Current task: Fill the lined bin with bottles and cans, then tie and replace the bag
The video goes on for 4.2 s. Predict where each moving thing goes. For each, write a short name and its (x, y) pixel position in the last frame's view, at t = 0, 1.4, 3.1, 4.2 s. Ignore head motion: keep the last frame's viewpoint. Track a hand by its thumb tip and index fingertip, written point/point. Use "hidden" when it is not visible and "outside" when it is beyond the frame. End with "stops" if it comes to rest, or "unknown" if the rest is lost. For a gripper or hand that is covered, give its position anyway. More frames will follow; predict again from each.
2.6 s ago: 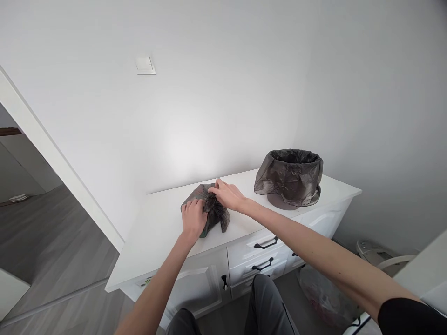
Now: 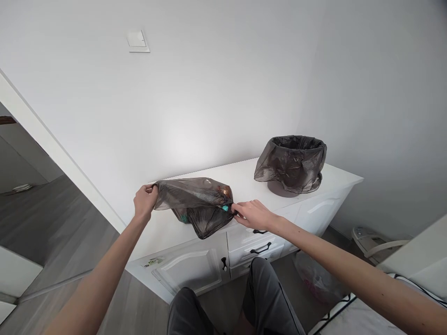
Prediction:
clear plastic bottle with teal cap: (208, 201) (191, 208) (140, 194) (140, 194)
left hand: (160, 187)/(158, 188) (185, 218)/(185, 202) unknown
right hand: (236, 216)/(235, 215) (220, 208)/(219, 205) (224, 212)/(219, 207) (224, 211)/(219, 205)

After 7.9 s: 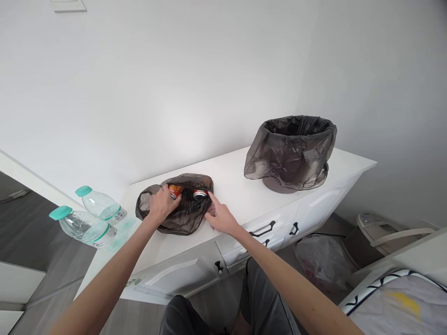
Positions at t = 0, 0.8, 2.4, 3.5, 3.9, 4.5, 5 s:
dark translucent trash bag: (180, 204) (176, 222) (174, 223) (174, 229) (184, 219) (199, 211) (200, 213)
orange soda can: (172, 192) (145, 190) hidden (92, 265) stops
orange soda can: (201, 191) (201, 191) (201, 191) (188, 210) (113, 220) (142, 206) (142, 209)
left hand: (180, 194)/(169, 189) (112, 197)/(140, 195) unknown
right hand: (206, 215)/(206, 191) (206, 220)/(204, 199) (207, 222)/(202, 207) (209, 215)/(206, 205) (217, 208)/(215, 201) (239, 195)/(239, 190) (237, 196)/(236, 192)

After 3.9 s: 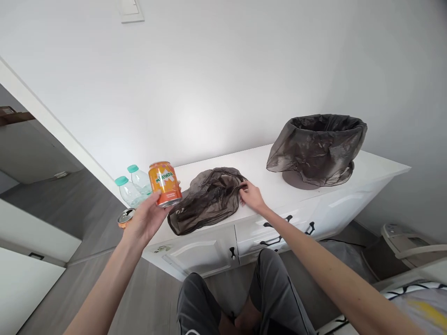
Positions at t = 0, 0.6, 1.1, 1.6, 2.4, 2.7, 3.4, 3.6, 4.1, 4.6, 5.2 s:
dark translucent trash bag: (208, 198) (220, 194) (221, 196) (219, 195) (219, 195) (223, 196) (226, 214) (226, 212) (232, 218) (238, 220) (228, 220)
orange soda can: (165, 183) (172, 185) (177, 184) (167, 183) (158, 185) stops
left hand: (164, 187)/(171, 182) (184, 189)/(167, 183) (192, 191)/(179, 181) (186, 188)/(182, 183) (188, 190)/(189, 187) (201, 210)/(204, 206) (202, 207)/(204, 193) (185, 177)/(194, 179) (204, 207)/(203, 206) (213, 211)/(207, 214) (182, 184)/(185, 190)
right hand: (238, 192)/(236, 186) (258, 184)/(258, 179) (257, 184)/(256, 180) (257, 184)/(256, 181) (255, 186)/(254, 182) (259, 196)/(253, 191) unknown

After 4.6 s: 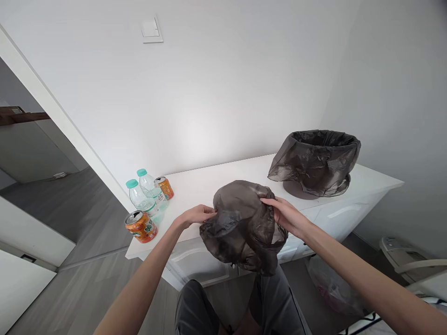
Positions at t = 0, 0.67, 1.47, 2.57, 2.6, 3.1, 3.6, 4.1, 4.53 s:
dark translucent trash bag: (243, 225) (234, 224) (223, 223) (222, 211) (222, 211) (223, 214) (220, 215) (223, 216) (230, 221)
left hand: (220, 216)/(213, 218) (191, 188)/(192, 194) (199, 222)/(197, 209) (199, 251)/(204, 234) (199, 253)/(203, 233) (186, 227)/(183, 210) (202, 228)/(204, 215) (188, 247)/(190, 226) (193, 246)/(200, 225)
right hand: (262, 200)/(260, 195) (258, 203)/(258, 181) (237, 232)/(234, 210) (259, 222)/(244, 214) (260, 218)/(246, 210) (231, 180)/(233, 162) unknown

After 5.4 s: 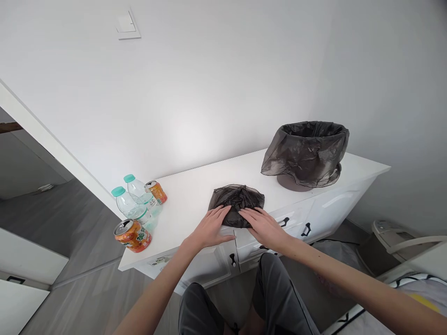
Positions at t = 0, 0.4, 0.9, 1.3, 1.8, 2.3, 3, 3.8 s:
dark translucent trash bag: (237, 202) (235, 209) (225, 202) (228, 202) (226, 203) (230, 204) (246, 178) (254, 167)
left hand: (235, 235)/(233, 207) (219, 212)/(222, 194) (236, 213)/(236, 202) (231, 210)/(232, 200) (224, 210)/(220, 199) (210, 211)/(204, 200) (215, 212)/(207, 202) (213, 213)/(207, 204)
right hand: (250, 228)/(236, 213) (246, 202)/(243, 203) (237, 202)/(230, 192) (235, 204)/(233, 194) (234, 204)/(232, 195) (218, 220)/(223, 204) (233, 196)/(239, 186) (252, 179)/(255, 172)

